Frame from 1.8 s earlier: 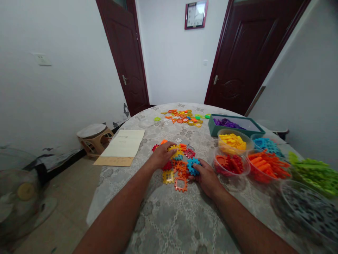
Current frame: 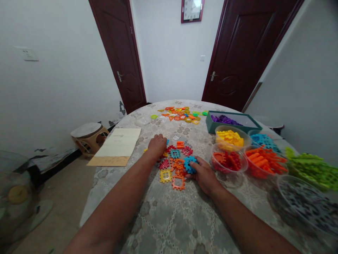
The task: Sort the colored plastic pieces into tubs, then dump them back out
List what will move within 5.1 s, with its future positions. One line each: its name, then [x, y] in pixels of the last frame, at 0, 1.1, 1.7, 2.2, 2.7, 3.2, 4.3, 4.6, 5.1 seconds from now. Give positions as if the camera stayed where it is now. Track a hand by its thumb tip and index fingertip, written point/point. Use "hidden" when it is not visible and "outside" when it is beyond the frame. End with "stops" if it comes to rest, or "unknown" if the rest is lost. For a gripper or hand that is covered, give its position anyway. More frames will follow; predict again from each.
stack of blue plastic tiles: [190, 164] [191, 164] [193, 163] [191, 162] [193, 167] [189, 168] [191, 161] [190, 160] [257, 126]
blue tile with round hole: [167, 142] [177, 154] [177, 151] [178, 146] hidden hidden hidden hidden hidden
left hand: [164, 144]/[165, 144] [176, 158]/[177, 155] [174, 154]/[177, 141] [177, 149]/[181, 140] [186, 170]/[198, 152] [194, 170]/[189, 146] [189, 168]/[191, 150] [185, 167]/[189, 148] [177, 152]/[178, 142]
right hand: [188, 162]/[188, 159] [188, 161]/[188, 160] [189, 160]/[189, 158] [189, 157]/[189, 155] [193, 156]/[188, 157] [192, 158]/[191, 160] [190, 157]/[187, 157] [186, 163]/[186, 154] [251, 131]/[253, 120]

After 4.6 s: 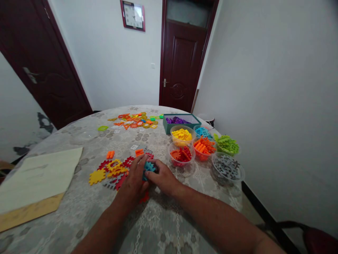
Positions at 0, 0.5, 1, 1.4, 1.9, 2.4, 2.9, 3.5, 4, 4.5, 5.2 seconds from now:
stack of blue plastic tiles: [149, 169] [194, 126] [207, 129] [207, 134] stops
bunch of orange plastic tiles: [142, 179] [142, 179] [142, 179] [142, 179] [142, 179] [141, 183] [141, 183] [144, 171] [134, 176] [99, 175] [106, 181]
orange square frame tile: [142, 197] [142, 197] [142, 197] [142, 197] [142, 197] [142, 197] [142, 197] [142, 197] [142, 197] [142, 198] [140, 179]
left hand: [147, 177]/[147, 157] [135, 165]/[134, 154] [130, 164]/[131, 157] [130, 164]/[131, 159] [121, 163]/[125, 161] [132, 176]/[139, 166] [135, 181]/[137, 180] [141, 177]/[145, 166] [138, 174]/[139, 165] [104, 177]/[102, 163] [111, 176]/[110, 168]
right hand: [146, 174]/[146, 164] [193, 129]/[193, 120] [208, 131]/[210, 125] [212, 129]/[211, 129] [158, 171]/[153, 165] [150, 188]/[144, 177] [151, 186]/[144, 177] [146, 179]/[144, 166] [143, 186]/[138, 170] [140, 211]/[138, 194] [146, 179]/[143, 178]

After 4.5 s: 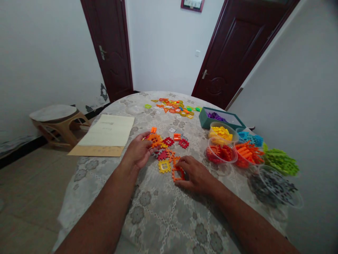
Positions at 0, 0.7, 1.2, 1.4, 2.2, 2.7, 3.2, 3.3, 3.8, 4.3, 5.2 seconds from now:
bunch of orange plastic tiles: [154, 140] [159, 147] [169, 157] [164, 151] [168, 157] [156, 144] [152, 144] [153, 143] [160, 147] [167, 148] [250, 137]
orange square frame tile: [178, 173] [180, 156] [173, 159] hidden hidden hidden hidden hidden hidden hidden hidden
left hand: [155, 143]/[153, 133] [160, 145]/[158, 138] [171, 158]/[172, 146] [165, 153]/[164, 140] [172, 158]/[173, 146] [159, 148]/[158, 135] [153, 147]/[152, 133] [154, 148]/[153, 132] [163, 148]/[162, 137] [169, 151]/[166, 136] [176, 152]/[170, 138]
right hand: [176, 182]/[175, 168] [187, 159]/[183, 157] [177, 167]/[174, 156] [180, 165]/[177, 152] [177, 167]/[175, 155] [179, 164]/[176, 153] [174, 161]/[172, 150] [172, 159]/[169, 150] [172, 158]/[173, 145] [169, 157]/[172, 142] [248, 137]/[248, 129]

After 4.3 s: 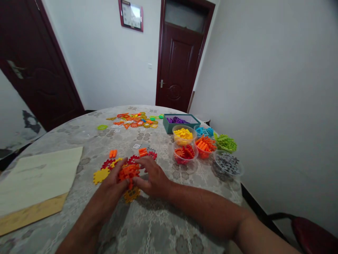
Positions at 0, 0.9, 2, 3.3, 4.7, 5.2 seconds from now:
bunch of orange plastic tiles: [129, 173] [200, 134] [206, 143] stops
left hand: [132, 176]/[127, 159] [138, 174]/[132, 159] [135, 172]/[133, 165] [113, 166]/[113, 160] [118, 168]/[118, 164] [119, 168]/[119, 163]
right hand: [133, 183]/[132, 165] [199, 135]/[198, 128] [219, 136]/[216, 136] [211, 144]/[207, 143] [220, 144]/[217, 143] [217, 143]/[212, 141]

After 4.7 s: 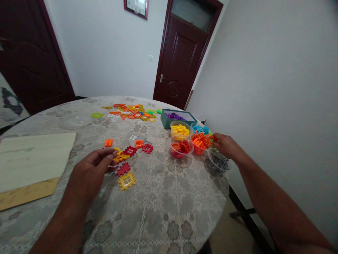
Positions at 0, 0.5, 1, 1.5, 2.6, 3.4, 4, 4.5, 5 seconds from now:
red window tile: [147, 148] [147, 148] [147, 148] [147, 148] [144, 150] [121, 159] [105, 157] [105, 155] [104, 154]
gray window tile: [148, 143] [148, 143] [148, 143] [148, 143] hidden hidden [151, 157] [200, 159] [221, 160]
left hand: [115, 156]/[115, 152] [117, 155]/[116, 152] [118, 155]/[117, 152] [117, 155]/[115, 152] [91, 154]/[91, 150] [117, 164]/[119, 155] [106, 155]/[103, 152] unknown
right hand: [214, 142]/[212, 141] [211, 141]/[207, 139] [209, 149]/[207, 146] [211, 143]/[209, 142] [145, 155]/[144, 146] [133, 160]/[131, 148] [150, 161]/[151, 157] [199, 163]/[197, 155] [221, 162]/[220, 156]

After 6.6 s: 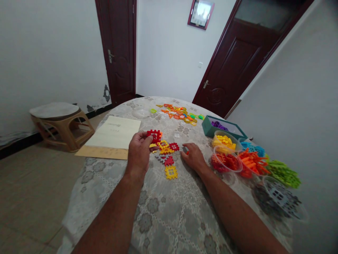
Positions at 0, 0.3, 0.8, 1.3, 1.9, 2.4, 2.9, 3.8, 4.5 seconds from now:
gray toothed tile: [161, 158] [161, 158] [162, 157] [165, 160] [172, 152] [232, 168] [279, 188] hidden hidden
orange ridged block: [182, 143] [182, 143] [182, 143] [182, 143] [182, 143] [182, 143] [182, 143] [185, 162] [242, 147]
right hand: [183, 152]/[182, 145] [177, 154]/[175, 147] [163, 164]/[161, 156] [163, 164]/[162, 157] [173, 155]/[171, 152] [239, 170]/[236, 164] [285, 190]/[281, 185] [185, 164]/[183, 158] [246, 148]/[244, 146]

